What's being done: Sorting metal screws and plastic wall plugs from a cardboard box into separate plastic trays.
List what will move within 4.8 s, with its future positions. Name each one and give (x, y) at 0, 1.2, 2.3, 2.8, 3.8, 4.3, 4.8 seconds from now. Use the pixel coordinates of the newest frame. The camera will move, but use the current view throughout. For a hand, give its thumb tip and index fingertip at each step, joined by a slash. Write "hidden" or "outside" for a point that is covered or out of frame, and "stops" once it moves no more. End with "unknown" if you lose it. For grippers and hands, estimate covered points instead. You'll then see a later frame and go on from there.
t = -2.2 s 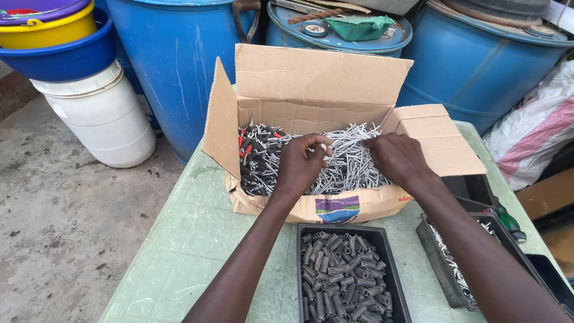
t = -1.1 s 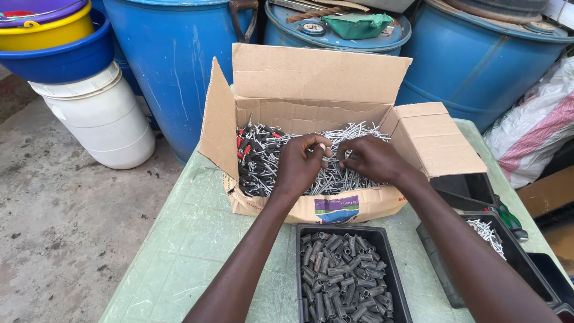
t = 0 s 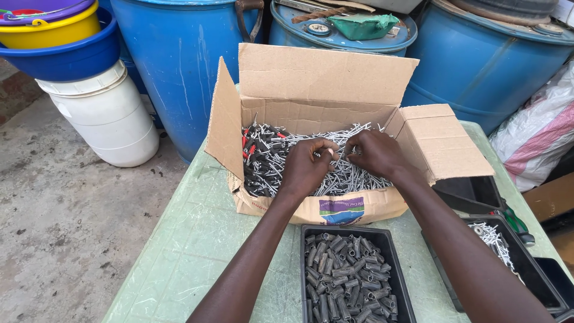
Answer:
handful of dark grey wall plugs: hidden hidden (364, 168) (380, 153) hidden hidden hidden
left hand: (328, 154)/(340, 149) (312, 143)/(322, 132) (333, 153)/(337, 141) (326, 153)/(331, 137) (324, 158)/(338, 152) (329, 169)/(342, 163) (331, 159)/(338, 159)
right hand: (350, 158)/(346, 157) (333, 178)/(326, 174) (340, 156)/(335, 152) (379, 120)/(369, 141) (340, 178)/(343, 182) (355, 171)/(349, 178) (358, 158)/(352, 165)

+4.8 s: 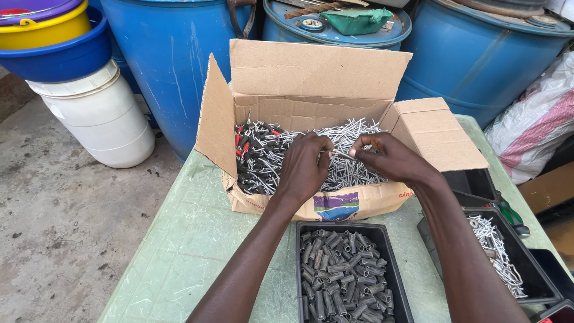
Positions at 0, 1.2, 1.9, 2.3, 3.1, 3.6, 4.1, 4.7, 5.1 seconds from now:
handful of dark grey wall plugs: hidden (386, 150) (346, 227) hidden hidden hidden hidden hidden hidden
handful of dark grey wall plugs: hidden hidden hidden hidden hidden hidden (341, 152) (352, 147) (360, 143)
left hand: (326, 155)/(333, 155) (330, 152)/(336, 148) (326, 152)/(334, 147) (323, 150)/(332, 138) (295, 132)/(303, 114) (294, 134)/(305, 115) (293, 135)/(307, 118) (297, 134)/(309, 119) (299, 134)/(310, 121)
right hand: (352, 154)/(347, 161) (373, 127)/(366, 130) (340, 241)/(330, 237) (348, 253)/(323, 234) (337, 161)/(330, 163) (332, 166)/(330, 165) (336, 164)/(335, 160) (346, 145)/(341, 146) (344, 158)/(341, 156)

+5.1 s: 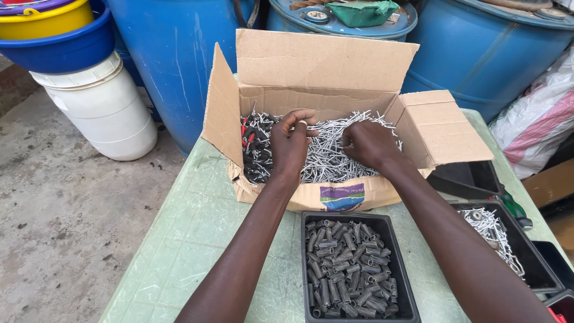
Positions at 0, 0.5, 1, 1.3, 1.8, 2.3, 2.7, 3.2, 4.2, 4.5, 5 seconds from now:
handful of dark grey wall plugs: (364, 137) (374, 132) (360, 137) (353, 140) (341, 144) (363, 134) (359, 163) hidden hidden hidden hidden
left hand: (303, 127)/(315, 114) (305, 127)/(317, 115) (307, 126)/(318, 114) (307, 126)/(318, 115) (307, 126)/(317, 115) (328, 137)/(334, 125) (295, 121)/(303, 109) (273, 108)/(280, 95) (250, 99)/(256, 85) (254, 104)/(258, 86) (257, 108)/(261, 88)
right hand: (347, 152)/(345, 150) (370, 122)/(367, 114) (345, 150)/(335, 151) (343, 148)/(334, 147) (341, 153)/(337, 149) (351, 121)/(344, 117) (344, 173)/(338, 173) (349, 263)/(331, 240) (277, 139)/(271, 133) (276, 138)/(272, 134) (275, 147)/(272, 136)

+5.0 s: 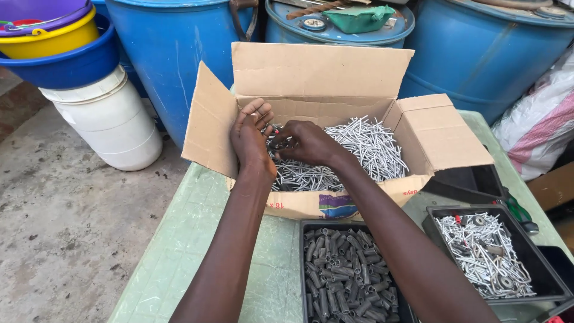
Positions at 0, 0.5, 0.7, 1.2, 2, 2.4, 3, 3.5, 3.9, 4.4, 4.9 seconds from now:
dark grey wall plug: hidden hidden (293, 150) (321, 149) (331, 131) (330, 131) (329, 132) (328, 132) (330, 133) (330, 131) (322, 127)
left hand: (256, 119)/(260, 99) (258, 118)/(264, 101) (271, 117)/(281, 104) (311, 154)/(319, 150) (321, 136)/(329, 139) (327, 140)/(334, 123) (328, 139)/(333, 124) (326, 137)/(331, 125) (325, 137)/(331, 127) (324, 134)/(331, 132) (319, 132)/(323, 124)
right hand: (276, 156)/(272, 145) (282, 151)/(273, 145) (302, 152)/(290, 143) (327, 156)/(316, 142) (340, 132)/(335, 122) (341, 131)/(333, 123) (340, 133)/(337, 130) (338, 135)/(333, 129) (338, 134)/(334, 131) (343, 133)/(338, 133) (351, 128)/(347, 129)

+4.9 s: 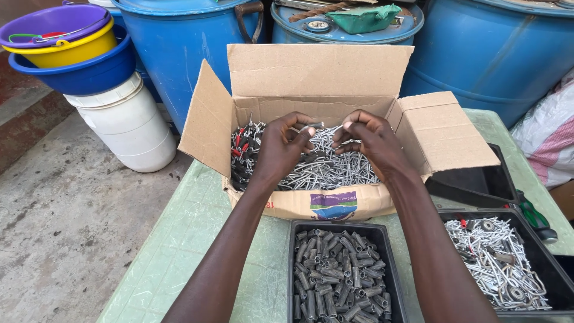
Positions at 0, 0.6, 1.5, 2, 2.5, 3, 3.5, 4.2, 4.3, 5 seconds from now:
handful of dark grey wall plugs: hidden hidden (361, 131) (358, 134) (355, 137) (352, 140) (352, 138) (355, 140) stops
dark grey wall plug: hidden hidden hidden hidden hidden hidden hidden (312, 153) (313, 153) (316, 132)
left hand: (312, 131)/(317, 122) (313, 131)/(316, 124) (319, 138)/(322, 135) (326, 146)/(329, 140) (311, 162)/(315, 160) (312, 143)/(320, 134) (317, 147)/(322, 134) (301, 159)/(307, 156) (302, 160)/(307, 156) (310, 133)/(317, 129)
right hand: (345, 126)/(341, 127) (361, 124)/(360, 125) (361, 120)/(354, 114) (331, 135)/(327, 142) (352, 124)/(346, 128) (329, 139)/(322, 128) (337, 130)/(333, 127) (331, 160)/(319, 155) (331, 159)/(319, 155) (354, 117)/(349, 130)

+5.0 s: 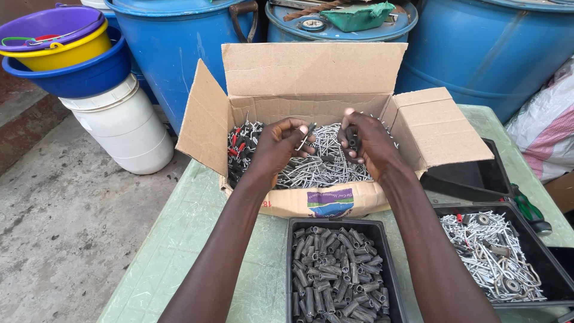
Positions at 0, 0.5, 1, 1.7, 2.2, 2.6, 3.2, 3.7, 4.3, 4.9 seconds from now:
handful of dark grey wall plugs: (352, 139) (343, 136) (369, 133) (355, 147) (345, 157) (354, 148) (365, 135) stops
silver metal screw: (303, 142) (315, 144) hidden hidden hidden hidden hidden hidden hidden hidden
dark grey wall plug: hidden hidden hidden hidden hidden hidden (310, 124) (319, 132) hidden hidden
left hand: (304, 131)/(312, 127) (317, 144)/(317, 129) (298, 143)/(304, 125) (302, 148)/(313, 146) (315, 148)/(326, 143) (306, 144)/(313, 140) (307, 135)/(312, 124) (322, 143)/(321, 124) (285, 164)/(291, 164) (290, 142)/(295, 139)
right hand: (347, 115)/(343, 128) (323, 139)/(322, 129) (374, 104)/(357, 108) (326, 162)/(322, 160) (331, 145)/(328, 152) (332, 141)/(331, 143) (359, 109)/(346, 121) (322, 137)/(320, 134) (347, 114)/(344, 119) (355, 110)/(347, 118)

